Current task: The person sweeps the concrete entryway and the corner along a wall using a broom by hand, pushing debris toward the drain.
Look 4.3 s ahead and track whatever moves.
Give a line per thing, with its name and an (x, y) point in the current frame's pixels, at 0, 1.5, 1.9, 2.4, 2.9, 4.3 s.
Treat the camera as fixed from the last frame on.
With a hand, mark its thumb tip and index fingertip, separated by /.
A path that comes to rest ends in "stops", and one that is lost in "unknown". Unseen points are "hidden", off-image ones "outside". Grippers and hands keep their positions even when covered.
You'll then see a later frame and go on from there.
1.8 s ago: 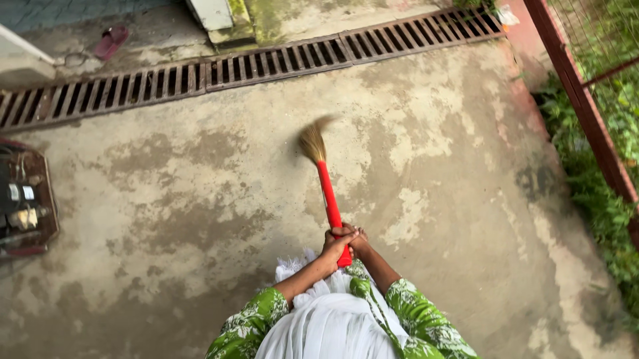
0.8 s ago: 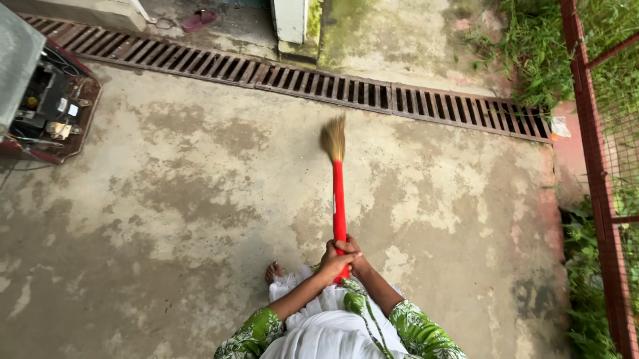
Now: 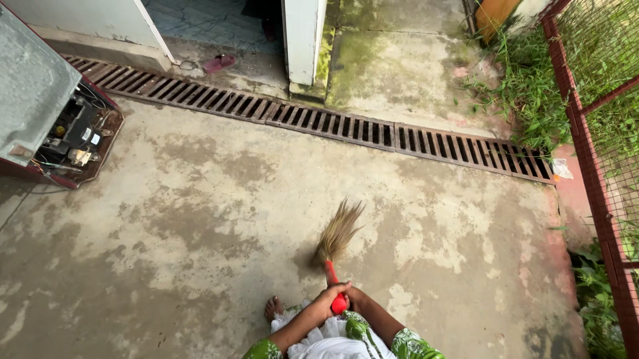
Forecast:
grass broom with red handle: (330, 267) (338, 185) (321, 251) (317, 262) (322, 268) outside
left hand: (353, 278)/(349, 285) (353, 241)/(346, 241) (340, 257)/(338, 260) (341, 259)/(338, 263) (350, 270)/(347, 274) outside
right hand: (328, 281)/(327, 288) (341, 239)/(338, 232) (335, 259)/(327, 264) (338, 262)/(326, 270) (345, 272)/(337, 275) outside

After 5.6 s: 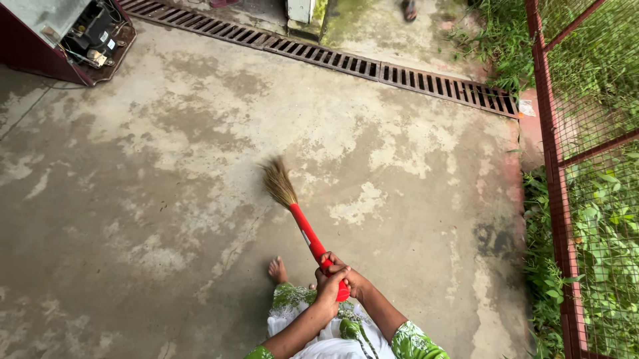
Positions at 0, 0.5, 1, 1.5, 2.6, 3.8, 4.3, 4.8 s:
grass broom with red handle: (304, 224) (292, 286) outside outside (418, 275) (419, 115) (432, 55) (426, 27)
left hand: (347, 267)/(335, 267) (318, 311)/(313, 311) outside outside (408, 304)/(401, 292) (424, 139)/(416, 135) (420, 85)/(414, 79) (420, 43)/(414, 42)
right hand: (327, 269)/(324, 262) (296, 314)/(296, 312) outside outside (394, 290)/(400, 287) (407, 124)/(407, 127) (414, 68)/(415, 69) (411, 40)/(413, 40)

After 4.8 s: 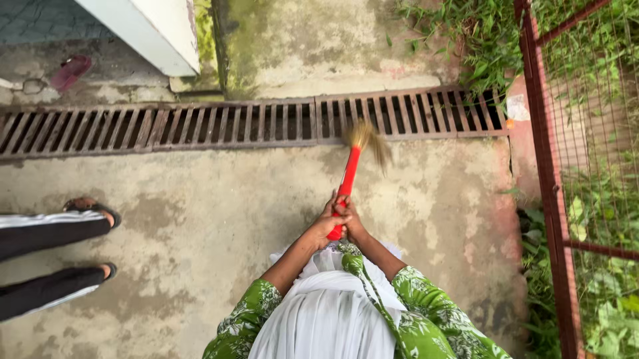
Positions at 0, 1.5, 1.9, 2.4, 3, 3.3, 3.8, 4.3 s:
grass broom with red handle: (350, 170) (376, 38) outside outside outside outside outside outside
left hand: (347, 218)/(339, 200) (354, 67)/(355, 69) (370, 27)/(351, 11) (365, 20)/(362, 21) outside outside outside outside
right hand: (333, 204)/(336, 200) (346, 55)/(349, 53) (350, 23)/(351, 17) (350, 6)/(347, 9) outside outside outside outside

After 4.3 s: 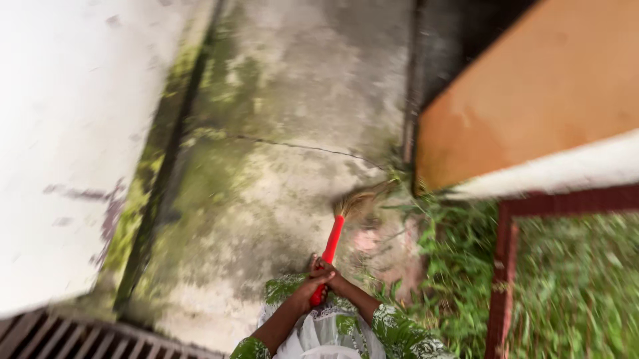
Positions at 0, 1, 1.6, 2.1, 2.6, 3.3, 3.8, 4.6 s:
grass broom with red handle: (335, 233) (260, 353) (297, 264) (235, 342) (190, 314) (173, 277) (142, 291) (164, 262)
left hand: (336, 271)/(331, 279) (310, 347)/(326, 337) (336, 265)/(338, 265) (288, 291)/(289, 295) (250, 304)/(246, 308) (232, 300)/(225, 291) (202, 265)/(207, 268) (229, 228)/(227, 238)
right hand: (307, 271)/(309, 266) outside (339, 295)/(335, 287) (308, 302)/(311, 300) (266, 327)/(266, 319) (235, 330)/(235, 323) (216, 283)/(220, 282) (247, 237)/(246, 236)

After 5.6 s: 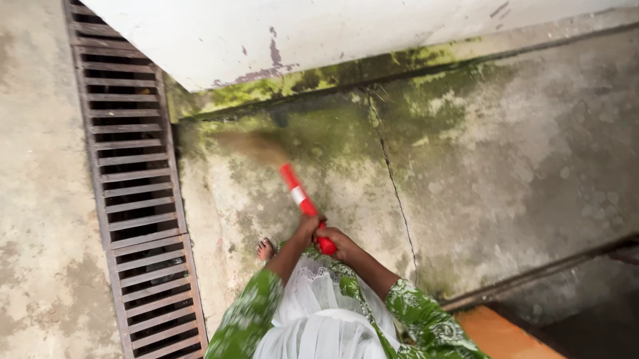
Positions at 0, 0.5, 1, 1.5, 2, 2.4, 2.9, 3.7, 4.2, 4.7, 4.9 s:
grass broom with red handle: (292, 182) (339, 176) (362, 150) (372, 120) (424, 130) (414, 133) (486, 164) (518, 166) (510, 135) (544, 84) (522, 91)
left hand: (325, 216)/(323, 221) (363, 230)/(353, 223) (375, 189)/(367, 191) (387, 185)/(378, 180) (413, 172)/(408, 171) (435, 198)/(422, 192) (474, 212)/(462, 204) (495, 210)/(483, 200) (501, 185)/(496, 184) (525, 150)/(510, 142) (528, 150)/(512, 145)
right hand: (314, 230)/(312, 234) (351, 256)/(350, 242) (362, 194)/(356, 196) (373, 203)/(375, 188) (398, 171)/(393, 170) (425, 213)/(418, 207) (457, 215)/(453, 210) (477, 209)/(473, 205) (499, 173)/(489, 172) (514, 153)/(510, 148) (527, 145)/(515, 146)

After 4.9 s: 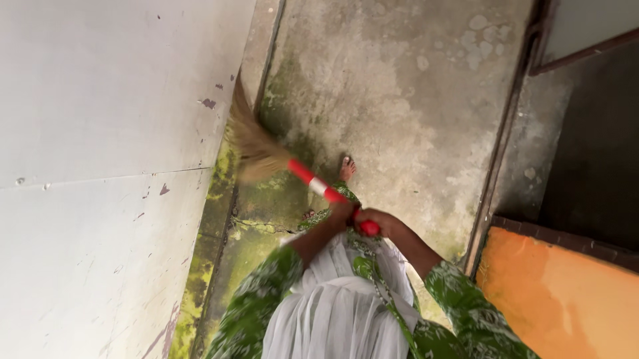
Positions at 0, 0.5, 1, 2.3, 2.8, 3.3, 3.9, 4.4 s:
grass broom with red handle: (301, 171) (323, 83) (336, 53) outside outside (394, 80) (354, 127) (415, 132)
left hand: (361, 203)/(349, 202) (378, 157)/(360, 152) (363, 117)/(349, 114) (331, 17)/(323, 15) (336, 28)/(325, 31) (351, 118)/(349, 118) (317, 164)/(315, 162) (346, 178)/(345, 164)
right hand: (353, 221)/(349, 222) (374, 182)/(367, 169) (351, 140)/(348, 133) (314, 39)/(316, 32) (316, 35)/(319, 34) (326, 106)/(336, 109) (296, 141)/(296, 141) (324, 168)/(336, 168)

